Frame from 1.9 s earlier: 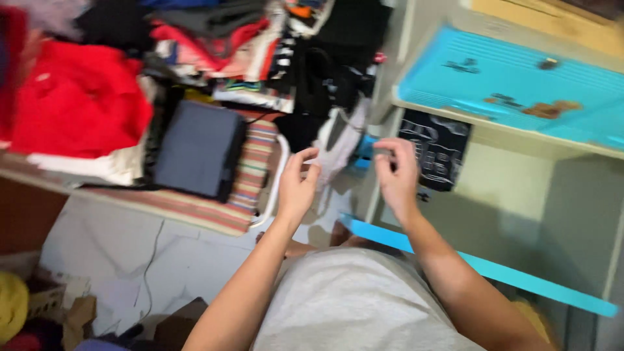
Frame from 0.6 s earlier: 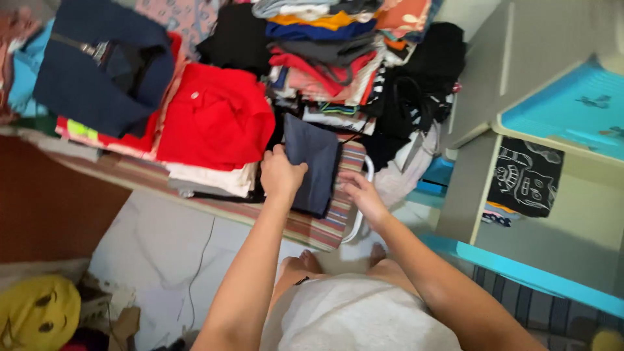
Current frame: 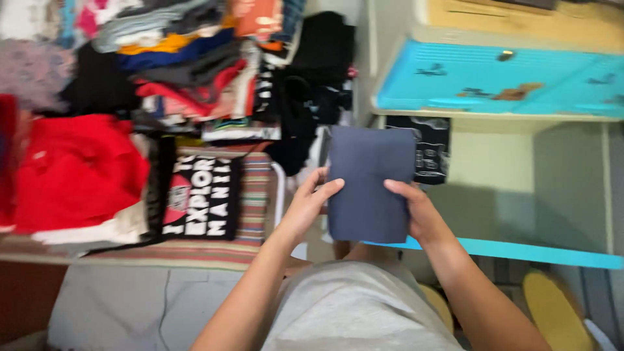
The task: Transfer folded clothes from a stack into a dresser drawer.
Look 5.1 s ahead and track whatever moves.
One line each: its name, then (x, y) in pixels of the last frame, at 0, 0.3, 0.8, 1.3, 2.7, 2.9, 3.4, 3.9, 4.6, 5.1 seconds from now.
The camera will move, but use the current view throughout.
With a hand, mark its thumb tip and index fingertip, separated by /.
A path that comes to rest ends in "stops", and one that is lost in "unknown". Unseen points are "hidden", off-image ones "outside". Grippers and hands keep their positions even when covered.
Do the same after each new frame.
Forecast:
folded slate-blue shirt: (371, 183) (440, 178) (407, 153) (406, 152) (415, 157) stops
black Explore Manila shirt: (202, 196) (202, 196) (202, 196) (202, 196) (202, 196) (183, 217) (218, 212) (478, 210) (455, 167) (478, 155)
left hand: (338, 183)/(337, 171) (363, 192)/(357, 178) (378, 177)/(360, 156) (367, 177)/(357, 155) (198, 228)/(184, 217) (176, 260)/(164, 249) (201, 256)/(201, 243) (356, 208)/(361, 198) (370, 200)/(371, 188) (377, 192)/(377, 179)
right hand: (386, 184)/(370, 181) (461, 179)/(446, 176) (417, 148)/(417, 138) (384, 163)/(397, 133) (246, 208)/(243, 205) (211, 213)/(217, 208) (224, 212)/(219, 208) (483, 219)/(480, 202) (451, 163)/(458, 155) (448, 162)/(454, 151)

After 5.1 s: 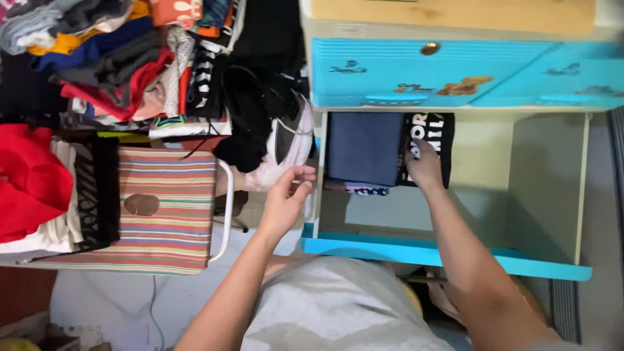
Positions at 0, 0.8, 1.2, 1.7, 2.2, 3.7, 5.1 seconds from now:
black Explore Manila shirt: (427, 146) (190, 261) (190, 261) (190, 261) (190, 261) hidden hidden
folded red shirt: (31, 181) (31, 181) (31, 181) (15, 181) (166, 170) (426, 152) (419, 170)
left hand: (308, 186)/(311, 172) (44, 243)/(28, 232) (3, 218)/(14, 226) outside (88, 223)/(71, 211) (300, 181)/(305, 170) (239, 175)/(244, 167)
right hand: (408, 152)/(415, 139) (98, 203)/(95, 204) (68, 223)/(62, 224) (6, 191)/(15, 186) (169, 175)/(165, 163) (433, 145)/(438, 135) (375, 182)/(382, 169)

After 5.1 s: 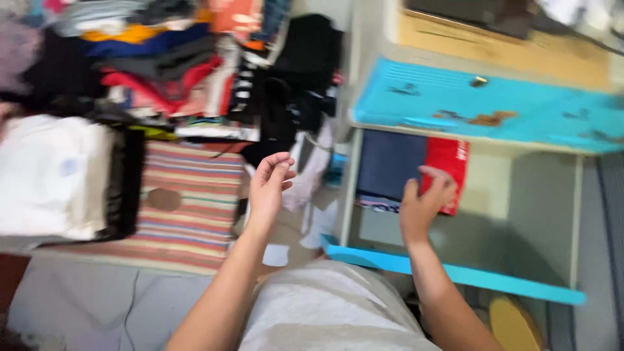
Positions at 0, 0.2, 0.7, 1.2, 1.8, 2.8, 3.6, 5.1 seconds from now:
folded plain white shirt: (51, 175) (51, 175) (51, 175) (58, 172) (182, 181) (498, 203) (458, 173) hidden
left hand: (286, 164)/(289, 157) (216, 173)/(215, 165) (54, 236)/(40, 234) (44, 197)/(32, 207) (141, 186)/(119, 166) (360, 194)/(359, 186) (326, 183)/(328, 175) (32, 218)/(35, 221)
right hand: (413, 182)/(422, 170) (303, 174)/(301, 164) (93, 200)/(90, 200) (87, 193)/(84, 189) (199, 173)/(198, 170) (511, 199)/(519, 192) (427, 160)/(455, 143) (102, 219)/(96, 202)

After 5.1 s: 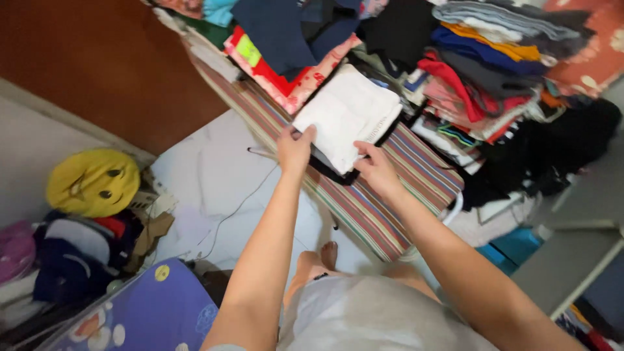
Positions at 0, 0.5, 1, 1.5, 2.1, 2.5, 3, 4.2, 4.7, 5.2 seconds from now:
white dog-print shirt: (348, 115) (344, 118) (498, 215) outside outside outside outside outside stops
left hand: (313, 129)/(302, 130) (318, 122)/(309, 126) (501, 263)/(513, 255) (595, 310)/(603, 310) (605, 337)/(609, 336) (601, 325)/(604, 322) (599, 323)/(603, 321) (564, 280)/(570, 272) (376, 221)/(363, 198) (311, 222)/(308, 210)
right hand: (358, 165)/(357, 147) (369, 150)/(365, 143) (513, 225)/(490, 212) outside outside outside outside outside (419, 214)/(419, 202) (377, 144)/(391, 143)

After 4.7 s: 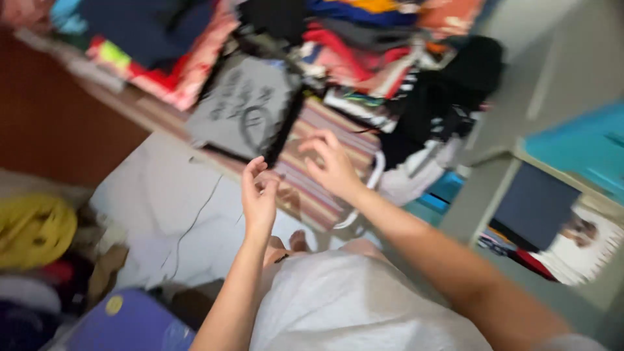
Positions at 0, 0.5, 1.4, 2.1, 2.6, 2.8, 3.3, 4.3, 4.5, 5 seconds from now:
gray Bronx Compton shirt: (242, 105) (261, 104) (361, 183) outside outside (587, 294) (606, 291) outside stops
left hand: (277, 180)/(260, 160) (223, 197)/(219, 186) (334, 158)/(332, 139) (536, 266)/(532, 255) (545, 275)/(542, 264) (521, 272)/(528, 262) (551, 268)/(553, 258) (434, 209)/(440, 196) (361, 193)/(364, 181) (229, 172)/(224, 159)
right hand: (309, 163)/(306, 151) (277, 108)/(297, 106) (393, 203)/(377, 192) outside outside (604, 297)/(587, 290) (608, 278)/outside (518, 240)/(523, 232) (447, 209)/(449, 197) (272, 146)/(271, 141)

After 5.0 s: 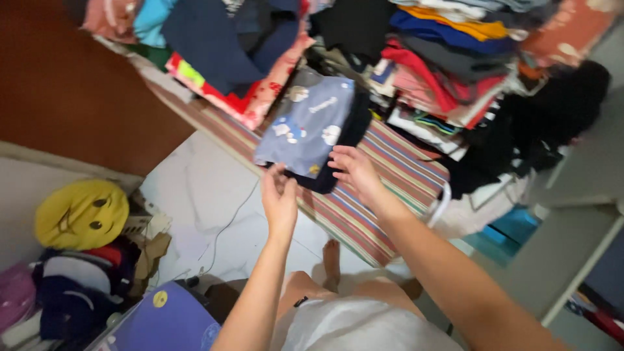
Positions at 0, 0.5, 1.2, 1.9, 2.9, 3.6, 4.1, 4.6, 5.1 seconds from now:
light blue Doraemon shirt: (306, 122) (308, 131) (386, 191) outside (593, 335) outside stops
folded plain black garment: (351, 132) (344, 148) (423, 180) (385, 189) (385, 189) (385, 189) (385, 189) (372, 192) (385, 199)
left hand: (293, 182)/(287, 168) (298, 137)/(288, 128) (373, 203)/(343, 184) outside outside (583, 270)/(584, 261) (444, 236)/(436, 221) (362, 204)/(344, 195) (385, 221)/(379, 207)
right hand: (338, 156)/(334, 150) (366, 176)/(363, 170) (430, 224)/(433, 210) outside/(608, 273) outside outside (554, 282)/(549, 273) (453, 249)/(447, 242) (399, 207)/(417, 186)

